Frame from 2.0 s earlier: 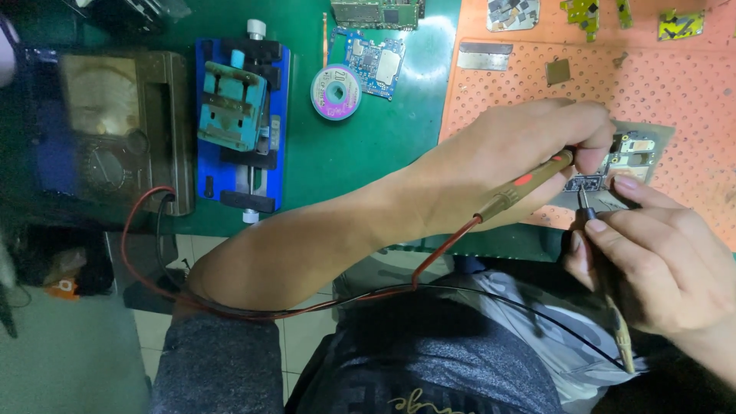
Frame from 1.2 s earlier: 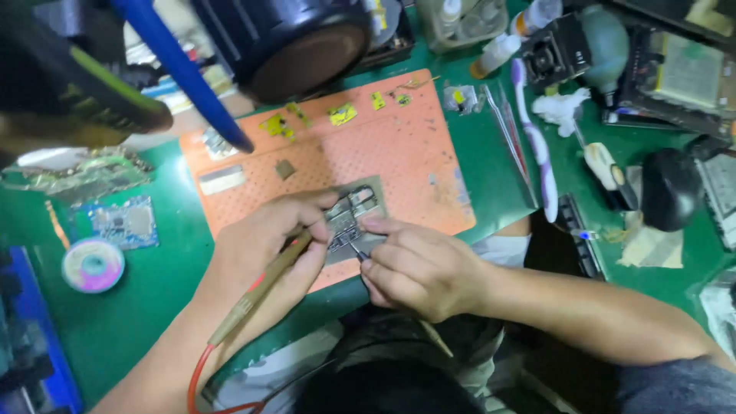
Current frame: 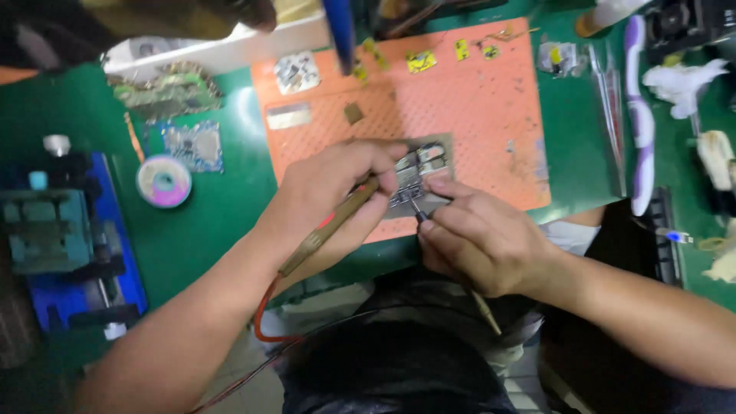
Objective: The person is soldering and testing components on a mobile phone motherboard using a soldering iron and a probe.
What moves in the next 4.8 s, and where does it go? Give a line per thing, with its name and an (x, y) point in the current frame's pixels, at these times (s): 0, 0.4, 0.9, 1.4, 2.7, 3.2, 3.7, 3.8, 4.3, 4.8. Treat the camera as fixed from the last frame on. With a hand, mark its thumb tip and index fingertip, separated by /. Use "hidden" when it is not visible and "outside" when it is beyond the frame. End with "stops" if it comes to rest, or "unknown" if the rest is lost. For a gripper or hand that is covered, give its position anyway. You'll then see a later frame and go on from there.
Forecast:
multimeter probe with red lead: (330, 224) (335, 227) (327, 226) (327, 228) (310, 204) (311, 209) stops
multimeter probe with black lead: (460, 274) (448, 268) (448, 268) (447, 269) (565, 172) (567, 161) stops
left hand: (374, 201)/(387, 192) (366, 197)/(377, 194) (348, 198)/(375, 193) (356, 197)/(376, 194) (385, 186)/(380, 187) stops
right hand: (418, 249)/(426, 231) (416, 245)/(424, 228) (415, 241)/(424, 226) (414, 242)/(426, 229) (602, 139)/(594, 90) outside outside outside outside outside

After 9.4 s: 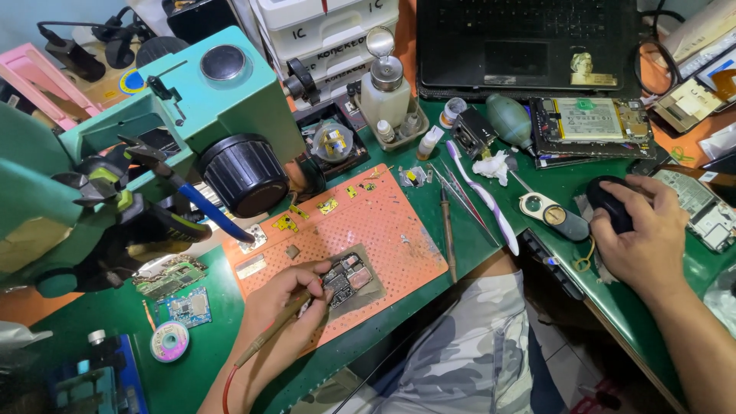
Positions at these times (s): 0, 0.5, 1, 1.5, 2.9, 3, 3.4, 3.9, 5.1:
multimeter probe with red lead: (274, 327) (274, 326) (280, 317) (297, 315) (299, 324) (299, 323) (298, 323) (302, 321) (299, 315)
multimeter probe with black lead: (447, 235) (447, 235) (447, 235) (447, 235) (383, 329) (384, 329) (384, 329) (380, 331) (384, 342)
left hand: (324, 296)/(324, 296) (324, 294)/(324, 296) (312, 292)/(319, 290) (322, 284)/(323, 289) (319, 291)/(321, 293) (318, 290)/(324, 294) (319, 289)/(320, 292) (320, 290)/(323, 292) (301, 280)/(316, 300)
right hand: (600, 214)/(606, 188) (601, 214)/(617, 179) (569, 274)/(576, 253) (499, 234)/(463, 216) (372, 316)/(363, 307) (372, 314)/(363, 305) (373, 318)/(359, 308) (369, 315)/(358, 303) (379, 324)/(364, 300)

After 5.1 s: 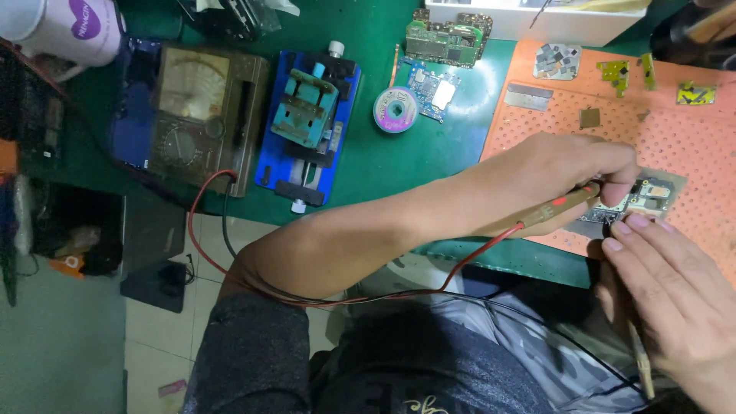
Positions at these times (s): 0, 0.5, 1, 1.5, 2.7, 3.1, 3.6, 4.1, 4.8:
multimeter probe with red lead: (560, 206) (509, 205) (511, 205) (509, 206) (508, 206) (507, 208) (515, 203) (538, 206) (546, 214)
multimeter probe with black lead: (628, 316) (652, 334) (663, 337) (661, 338) (662, 340) (663, 341) (662, 333) (634, 307) (635, 301)
left hand: (618, 172)/(599, 207) (581, 207)/(599, 211) (573, 202)/(593, 207) (569, 201)/(591, 208) (568, 202)/(591, 208) (564, 208)/(590, 208) (571, 200)/(595, 203) (591, 193)/(607, 197) (598, 205)/(607, 201)
right hand: (600, 280)/(611, 243) (625, 286)/(631, 243) (633, 293)/(630, 248) (633, 289)/(631, 248) (636, 293)/(631, 250) (637, 292)/(633, 250) (629, 296)/(624, 246) (603, 273)/(608, 237) (604, 257)/(616, 239)

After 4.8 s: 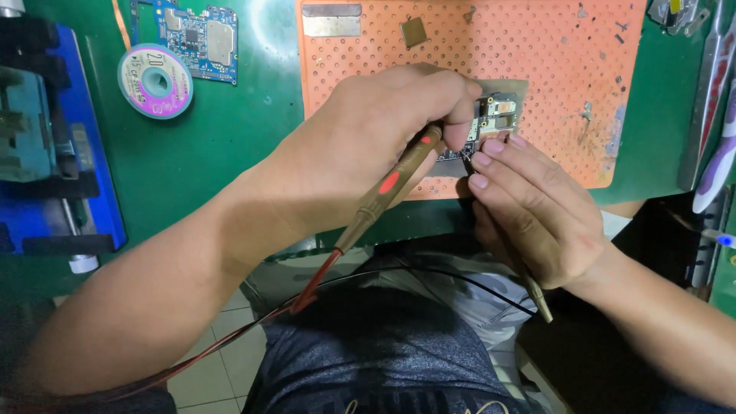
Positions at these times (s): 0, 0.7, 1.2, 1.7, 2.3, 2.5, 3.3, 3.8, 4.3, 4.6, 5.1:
multimeter probe with red lead: (391, 187) (394, 189) (394, 190) (393, 188) (393, 188) (393, 188) (399, 186) (409, 186) (407, 188) (400, 186) (396, 196)
multimeter probe with black lead: (508, 244) (507, 244) (508, 245) (509, 244) (512, 245) (511, 245) (515, 246) (528, 242) (529, 242) (536, 223) (537, 249)
left hand: (442, 159)/(449, 153) (433, 162)/(454, 149) (427, 165)/(454, 149) (435, 160)/(453, 149) (443, 160)/(453, 149) (441, 158)/(452, 151) (442, 157)/(456, 150) (438, 151)/(439, 169) (440, 146)/(435, 169) (435, 147)/(432, 169) (443, 150)/(453, 162)
right hand: (472, 203)/(477, 182) (474, 204)/(478, 182) (474, 205)/(476, 182) (477, 203)/(479, 180) (476, 207)/(479, 181) (475, 208)/(479, 182) (480, 207)/(481, 183) (489, 197)/(489, 179) (493, 201)/(489, 176) (508, 214)/(504, 175) (490, 215)/(487, 184)

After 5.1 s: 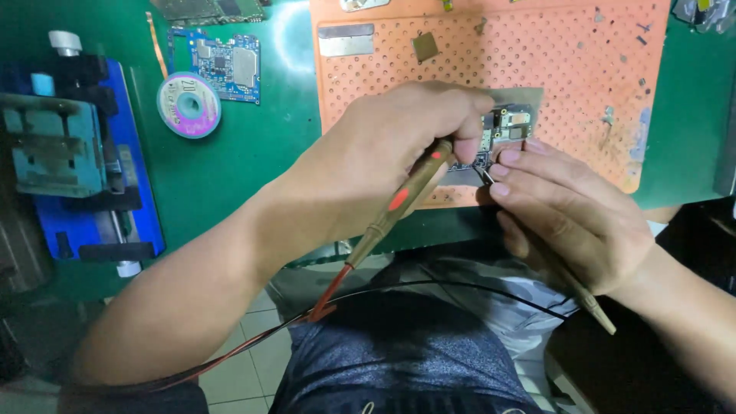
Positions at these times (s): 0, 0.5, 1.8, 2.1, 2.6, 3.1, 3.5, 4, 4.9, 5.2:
multimeter probe with red lead: (401, 202) (404, 201) (406, 200) (417, 199) (412, 203) (408, 203) (396, 194) (365, 185) (374, 180) (374, 178)
multimeter probe with black lead: (547, 253) (544, 251) (544, 250) (548, 250) (551, 249) (557, 236) (524, 256) (492, 275) stops
left hand: (446, 157)/(456, 168) (459, 160)/(457, 161) (454, 164)/(465, 161) (455, 148)/(459, 167) (448, 167)/(451, 178) (449, 166)/(449, 181) (451, 151)/(449, 174) (418, 152)/(441, 158) (431, 151)/(453, 160) (431, 146)/(453, 155)
right hand: (500, 218)/(496, 188) (497, 219)/(496, 183) (496, 214)/(494, 187) (498, 219)/(493, 186) (508, 207)/(504, 181) (518, 219)/(516, 182) (504, 303)/(493, 278) outside outside outside

